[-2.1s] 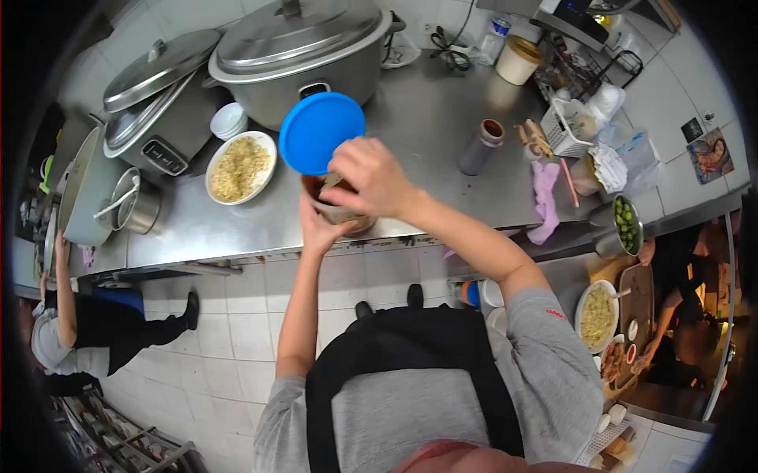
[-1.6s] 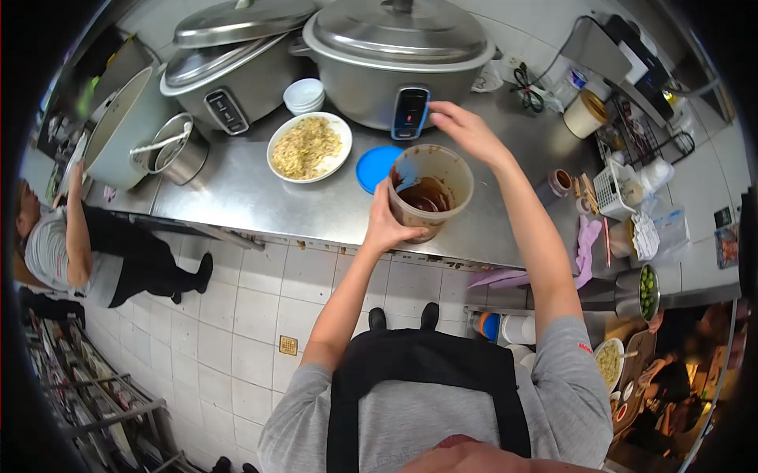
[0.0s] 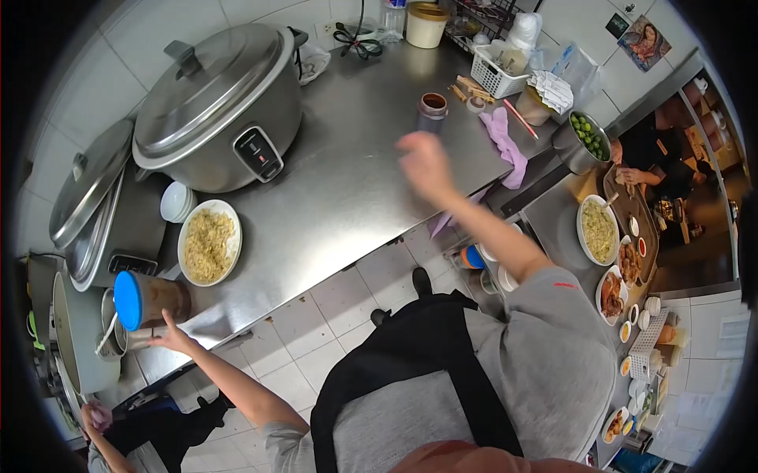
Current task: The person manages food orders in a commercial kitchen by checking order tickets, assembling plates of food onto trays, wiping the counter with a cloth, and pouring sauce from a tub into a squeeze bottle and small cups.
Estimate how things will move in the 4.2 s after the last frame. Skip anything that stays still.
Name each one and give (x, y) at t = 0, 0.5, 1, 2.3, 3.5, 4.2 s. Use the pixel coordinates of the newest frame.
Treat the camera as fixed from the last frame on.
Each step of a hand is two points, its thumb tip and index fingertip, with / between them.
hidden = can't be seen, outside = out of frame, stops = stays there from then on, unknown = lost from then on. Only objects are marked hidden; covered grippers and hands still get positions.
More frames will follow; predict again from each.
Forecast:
small purple wiping cloth: (506, 145) (506, 128) (423, 152) (462, 167) (439, 150) (439, 150)
squeeze bottle of dark sauce: (431, 116) (431, 116) (424, 105) (433, 89) stops
small white dish of fried rolls: (615, 425) (615, 425) (615, 425) (613, 425) (641, 201) (668, 164)
left hand: (164, 308)/(146, 334) (382, 160)/(356, 133) (436, 119)/(420, 95) (517, 138)/(488, 116) (528, 139)/(515, 105) (518, 134)/(502, 101)
right hand: (409, 162)/(407, 146) (514, 108)/(517, 109) (419, 180)/(419, 160) (604, 438)/(601, 436) (643, 216)/(641, 211) (695, 99)/(698, 97)

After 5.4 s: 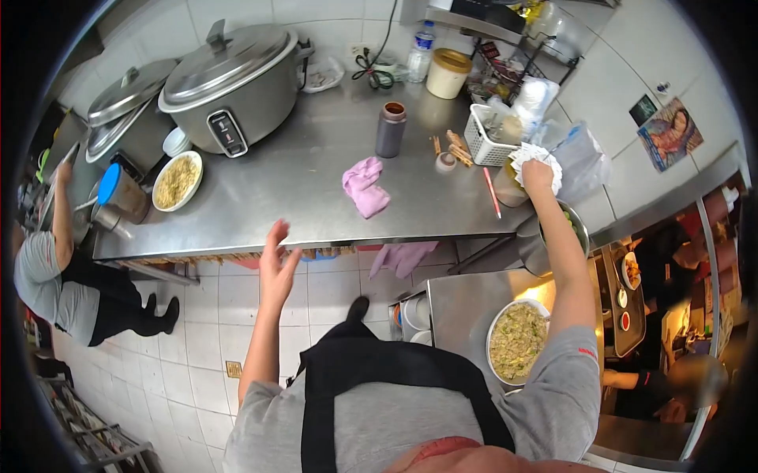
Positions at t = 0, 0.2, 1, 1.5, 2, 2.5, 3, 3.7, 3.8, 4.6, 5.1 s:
small purple wiping cloth: (366, 187) (366, 187) (366, 187) (366, 187) (366, 187) (366, 187) (366, 187) (368, 191) (370, 187) (436, 174) (436, 174)
squeeze bottle of dark sauce: (390, 130) (390, 130) (435, 147) (470, 343) outside outside outside hidden hidden hidden hidden
translucent squeeze bottle cap: (445, 163) (445, 163) (446, 130) (490, 353) outside outside outside hidden hidden hidden hidden
white printed order ticket: hidden hidden hidden hidden hidden hidden hidden hidden hidden outside (606, 104)
white printed order ticket: hidden hidden hidden hidden hidden hidden hidden hidden hidden outside (576, 71)
white printed order ticket: hidden hidden hidden hidden hidden hidden hidden hidden hidden outside (543, 67)
left hand: (301, 250)/(283, 221) (356, 198)/(347, 172) (435, 161)/(444, 134) (452, 362)/(491, 340) outside outside outside (373, 210)/(351, 180) (381, 195)/(353, 169) outside (588, 135)/(595, 121)
right hand: (527, 168)/(528, 158) (463, 149)/(468, 136) (448, 141)/(439, 117) (477, 366)/(504, 344) outside outside outside (571, 469)/(593, 462) (580, 439)/(604, 426) (510, 74)/(516, 52) (612, 113)/(629, 86)

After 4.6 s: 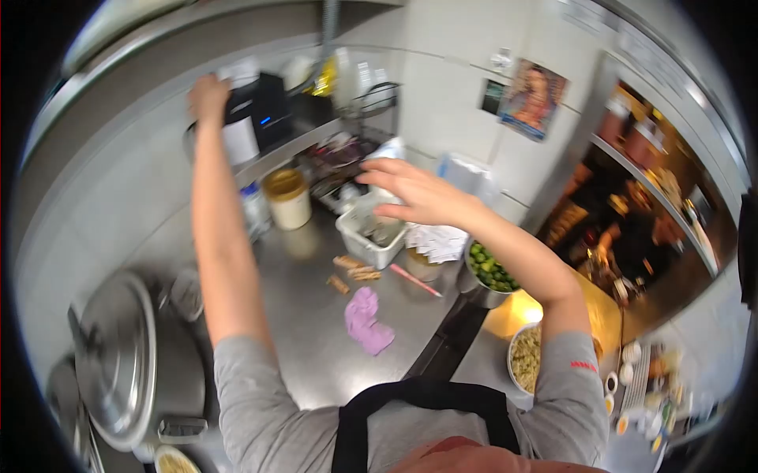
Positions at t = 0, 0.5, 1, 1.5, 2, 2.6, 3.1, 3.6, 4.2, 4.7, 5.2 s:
white printed order ticket: (240, 73) (503, 174) (627, 204) (685, 102) hidden hidden hidden hidden hidden hidden hidden
white printed order ticket: (240, 73) (447, 152) (549, 200) (475, 238) (631, 345) hidden hidden hidden hidden hidden hidden
white printed order ticket: (240, 73) (413, 179) (520, 201) (433, 278) (592, 342) hidden hidden hidden hidden hidden hidden
left hand: (231, 79)/(220, 85) (499, 218)/(494, 192) (557, 204)/(556, 183) (467, 239)/(452, 223) (618, 340)/(616, 330) unknown
right hand: (382, 211)/(369, 175) (523, 192)/(520, 136) (653, 211)/(645, 191) (696, 101)/(694, 87) (640, 357)/(646, 341) unknown

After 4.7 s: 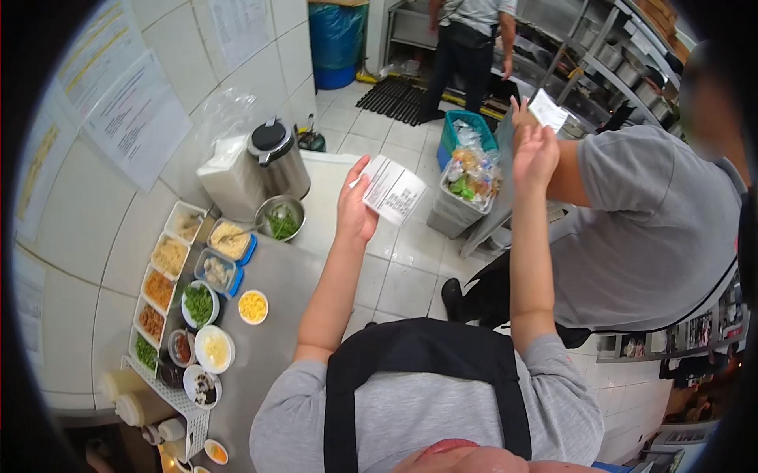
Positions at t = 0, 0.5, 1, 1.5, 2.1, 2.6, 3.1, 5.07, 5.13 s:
white printed order ticket: (547, 111) (595, 144) (661, 169) hidden hidden hidden hidden hidden hidden
white printed order ticket: (392, 190) (384, 265) (412, 414) (514, 460) (621, 448) (655, 435) (664, 439) hidden hidden
left hand: (365, 175)/(367, 157) (349, 259)/(347, 237) (388, 422)/(375, 405) (508, 455)/(509, 441) (630, 440)/(631, 438) (661, 429)/(660, 431) (670, 433)/(670, 432) unknown
right hand: (550, 126)/(548, 117) (596, 142)/(591, 135) (654, 189)/(650, 176) (527, 463)/(520, 456) (617, 456)/(615, 455) (648, 444)/(643, 446) (658, 441)/(657, 441) unknown

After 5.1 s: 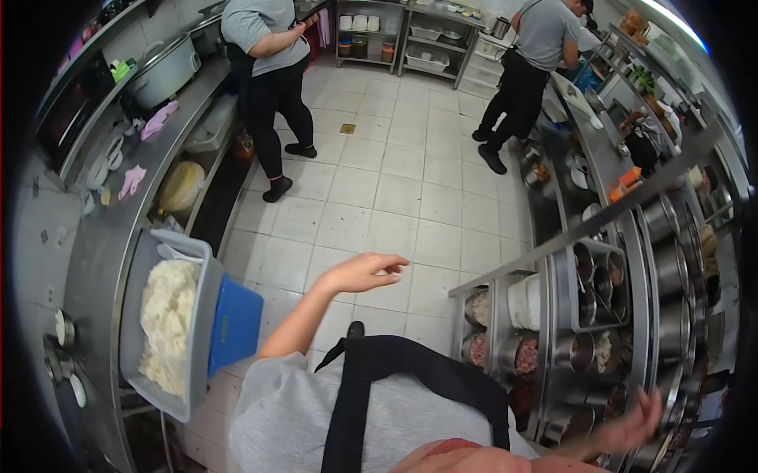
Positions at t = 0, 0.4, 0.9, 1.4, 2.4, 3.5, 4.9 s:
left hand: (398, 278)/(408, 263) (457, 233)/(477, 206) (362, 100)/(356, 94) (380, 52)/(378, 52) (320, 41)/(317, 42) outside outside
right hand: (644, 413)/(650, 392) (454, 194)/(433, 191) (401, 55)/(390, 59) (454, 142)/(458, 147) outside (379, 0)/outside outside

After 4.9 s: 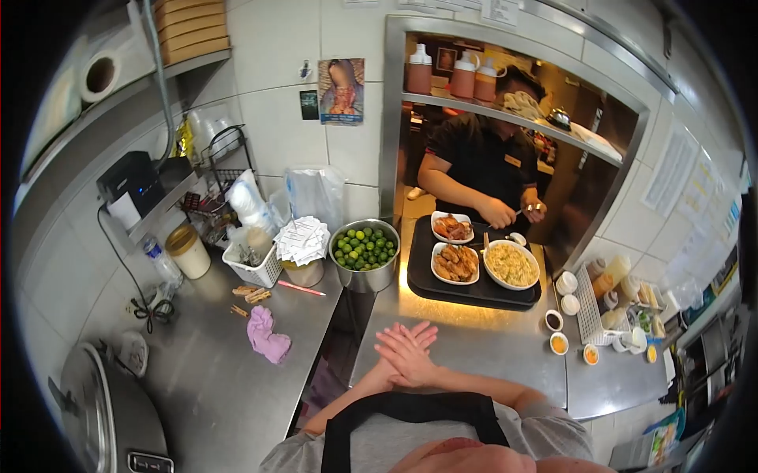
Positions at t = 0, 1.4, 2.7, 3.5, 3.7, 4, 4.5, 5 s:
left hand: (391, 324)/(420, 322) (299, 370)/(296, 366) stops
right hand: (391, 370)/(384, 337) outside outside (345, 8)/outside (343, 10)/outside outside outside outside

